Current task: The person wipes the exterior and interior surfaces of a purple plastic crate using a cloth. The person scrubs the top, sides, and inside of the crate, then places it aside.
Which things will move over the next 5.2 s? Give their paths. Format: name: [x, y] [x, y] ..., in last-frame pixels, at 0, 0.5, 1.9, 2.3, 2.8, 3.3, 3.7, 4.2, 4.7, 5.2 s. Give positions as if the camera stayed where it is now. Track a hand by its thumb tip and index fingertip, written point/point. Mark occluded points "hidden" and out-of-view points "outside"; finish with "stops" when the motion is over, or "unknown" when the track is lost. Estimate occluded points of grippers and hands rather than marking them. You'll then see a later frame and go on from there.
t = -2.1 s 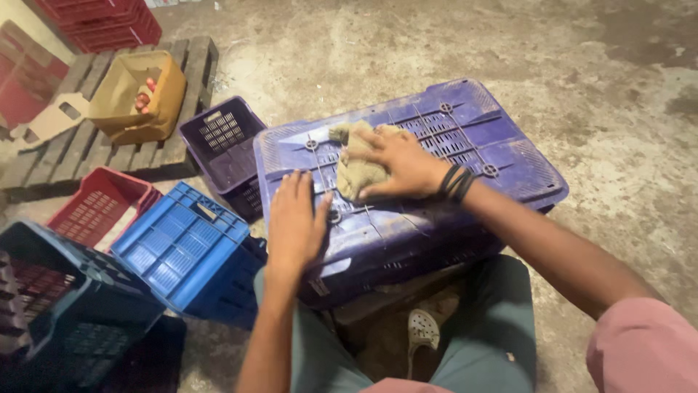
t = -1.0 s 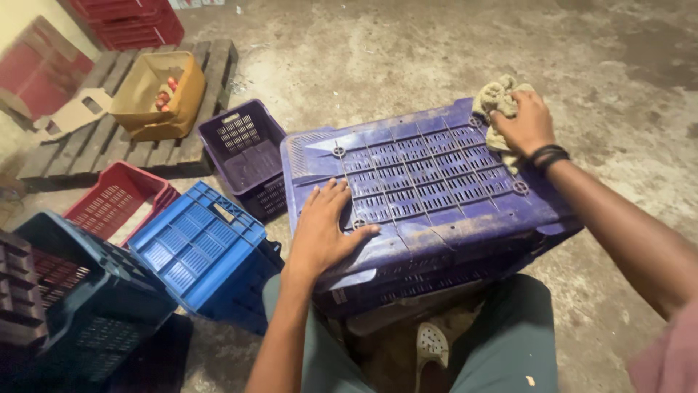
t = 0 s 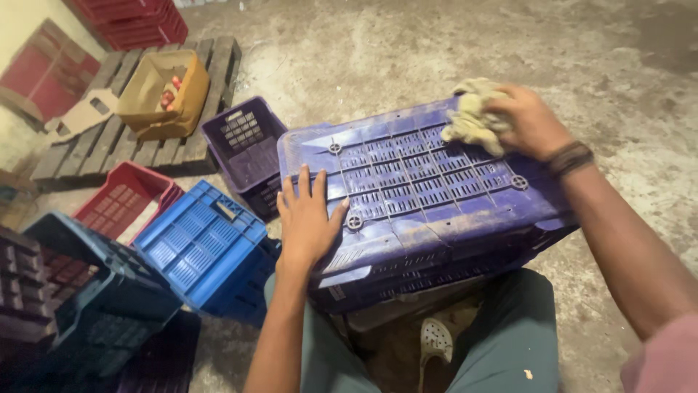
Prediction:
beige cleaning cloth: [476, 116] [488, 181] [330, 210] [311, 193] [291, 139] [344, 242] [489, 178] [300, 236] [293, 228] [290, 124]
left hand: [346, 202]/[319, 171] [351, 199]/[333, 168] [300, 186]/[320, 162] [247, 202]/[264, 160] [251, 198]/[263, 167] [255, 188]/[285, 171] [262, 185]/[293, 172] [230, 200]/[283, 174] [221, 263]/[236, 197] [292, 227]/[265, 201]
right hand: [486, 135]/[481, 110] [502, 212]/[494, 172] [334, 251]/[321, 220] [320, 213]/[300, 204] [295, 142]/[279, 137] [379, 270]/[340, 262] [493, 195]/[485, 167] [312, 273]/[285, 245] [311, 271]/[282, 259] [288, 130]/[278, 122]

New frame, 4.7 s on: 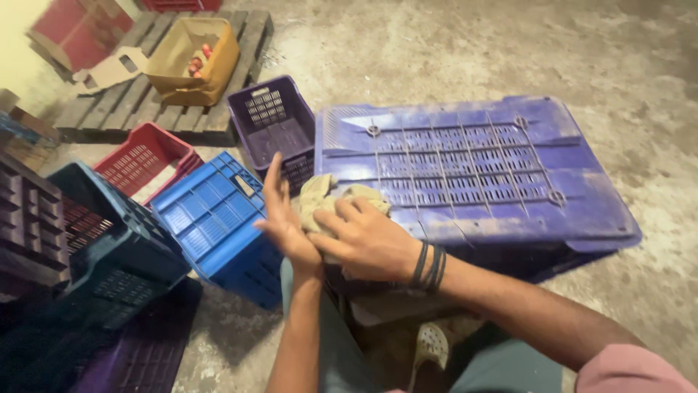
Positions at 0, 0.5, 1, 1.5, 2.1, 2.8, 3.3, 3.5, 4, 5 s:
beige cleaning cloth: [327, 203] [333, 98] [409, 182] [370, 224] [332, 110] [386, 232] [478, 179] [457, 184] [614, 176] [572, 181]
left hand: [254, 225]/[274, 161] [329, 202]/[302, 170] [353, 190]/[332, 173] [325, 205]/[321, 180] [312, 220]/[312, 185] [328, 207]/[310, 183] [430, 210]/[415, 176] [412, 208]/[410, 180] [426, 214]/[417, 182] [420, 265]/[424, 195]
right hand: [338, 251]/[312, 233] [330, 104]/[321, 94] [426, 206]/[406, 181] [392, 255]/[359, 233] [331, 115]/[322, 104] [420, 267]/[383, 252] [478, 213]/[462, 187] [454, 219]/[436, 194] [604, 198]/[601, 174] [569, 211]/[558, 175]

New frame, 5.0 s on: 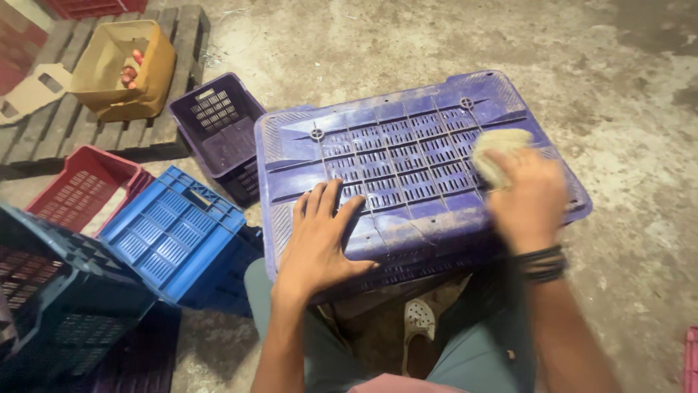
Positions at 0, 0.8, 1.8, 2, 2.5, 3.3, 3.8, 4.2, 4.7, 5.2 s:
beige cleaning cloth: [498, 153] [511, 98] [530, 153] [488, 89] [548, 155] [409, 99] [465, 99] [336, 117] [424, 102] [331, 105]
left hand: [369, 268]/[358, 196] [369, 265]/[356, 196] [368, 262]/[356, 191] [366, 262]/[358, 191] [365, 261]/[356, 189] [369, 216]/[349, 176] [379, 192]/[362, 153] [365, 169]/[318, 132] [353, 170]/[325, 148] [345, 165]/[319, 142]
right hand: [501, 183]/[484, 149] [515, 111]/[509, 87] [532, 177]/[519, 149] [489, 94]/[485, 80] [556, 162]/[537, 137] [412, 117]/[396, 104] [454, 90]/[456, 79] [345, 134]/[337, 128] [419, 91]/[413, 74] [346, 128]/[329, 119]

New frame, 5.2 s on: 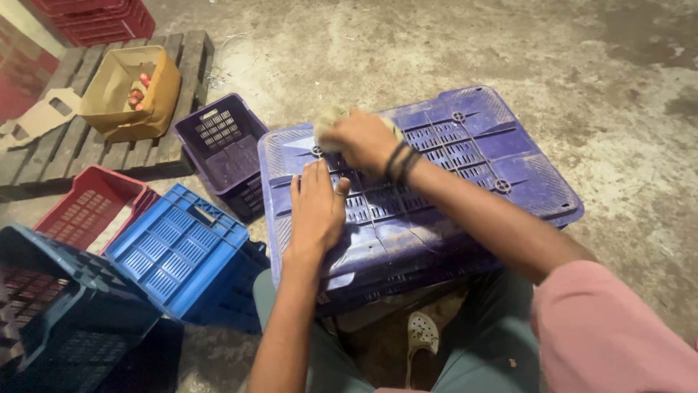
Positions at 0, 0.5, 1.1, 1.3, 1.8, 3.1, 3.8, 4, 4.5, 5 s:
beige cleaning cloth: [333, 124] [364, 135] [279, 153] [281, 200] [252, 142] [273, 249] [268, 196] [301, 268] [478, 165] [353, 198]
left hand: [347, 180]/[321, 159] [329, 208]/[312, 178] [256, 203]/[249, 168] [226, 210]/[238, 178] [221, 210]/[234, 178] [177, 225]/[238, 178] [191, 219]/[234, 180] [214, 198]/[254, 168] [333, 203]/[301, 178] [321, 200]/[300, 181]
right hand: [347, 146]/[330, 138] [381, 155]/[359, 147] [293, 168]/[273, 172] [313, 219]/[284, 231] [252, 142]/[235, 138] [286, 272]/[268, 271] [284, 232]/[260, 227] [335, 305]/[301, 309] [486, 168]/[472, 143] [387, 221]/[354, 214]

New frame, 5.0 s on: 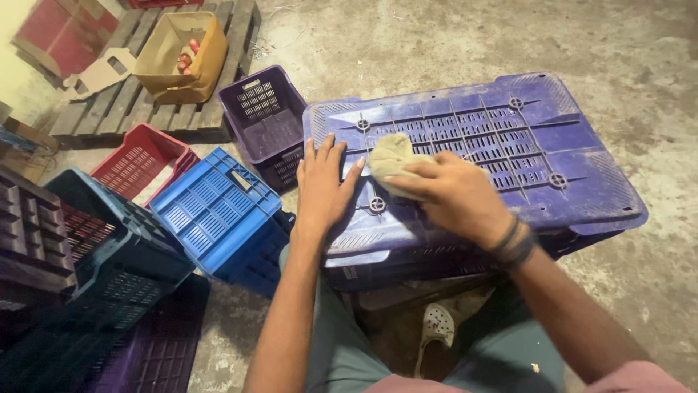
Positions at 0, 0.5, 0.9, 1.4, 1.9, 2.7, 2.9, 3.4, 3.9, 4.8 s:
large purple plastic crate: [460, 178] [460, 178] [460, 178] [460, 178] [465, 187] [504, 232] [498, 225] [445, 134] [437, 149] [465, 148]
beige cleaning cloth: [395, 164] [557, 106] [468, 92] [353, 119] [612, 148] outside outside [614, 140] [620, 185] outside
left hand: [360, 164]/[341, 144] [364, 166]/[342, 144] [364, 166]/[341, 145] [331, 150]/[303, 133] [319, 140]/[325, 135] [358, 185]/[339, 118] [356, 181]/[335, 112] [331, 177]/[310, 172] [290, 234]/[286, 226] [399, 148]/[382, 139]
right hand: [427, 192]/[394, 180] [565, 90]/[566, 76] [459, 77]/[454, 68] [372, 139]/[349, 134] [654, 144]/[646, 120] outside outside [674, 132]/outside [651, 158]/[648, 131] [642, 65]/[631, 48]

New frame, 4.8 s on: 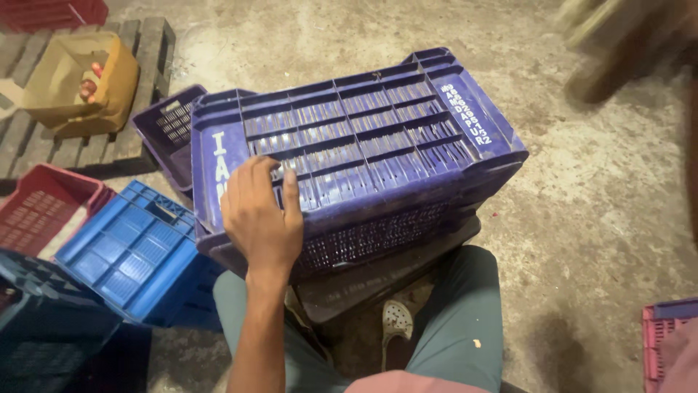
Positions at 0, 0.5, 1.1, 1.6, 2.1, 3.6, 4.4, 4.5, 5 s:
large purple plastic crate: [354, 166] [358, 164] [358, 164] [358, 164] [363, 166] [358, 170] [371, 171] [364, 173] [358, 164]
beige cleaning cloth: [605, 33] [475, 109] [495, 117] [457, 78] [514, 144] [420, 132] [451, 99] [456, 91] [482, 145]
left hand: [290, 172]/[274, 165] [377, 184]/[356, 141] [374, 176]/[356, 146] [377, 176]/[355, 147] [362, 163]/[349, 150] [358, 165]/[347, 151] [355, 166]/[349, 155] stops
right hand: [510, 72]/[501, 58] [488, 148]/[476, 112] [530, 143]/[481, 122] [479, 90]/[440, 70] [553, 159]/[505, 149] [446, 155]/[449, 82] [482, 103]/[475, 87] [481, 87]/[471, 64] [518, 160]/[511, 131]

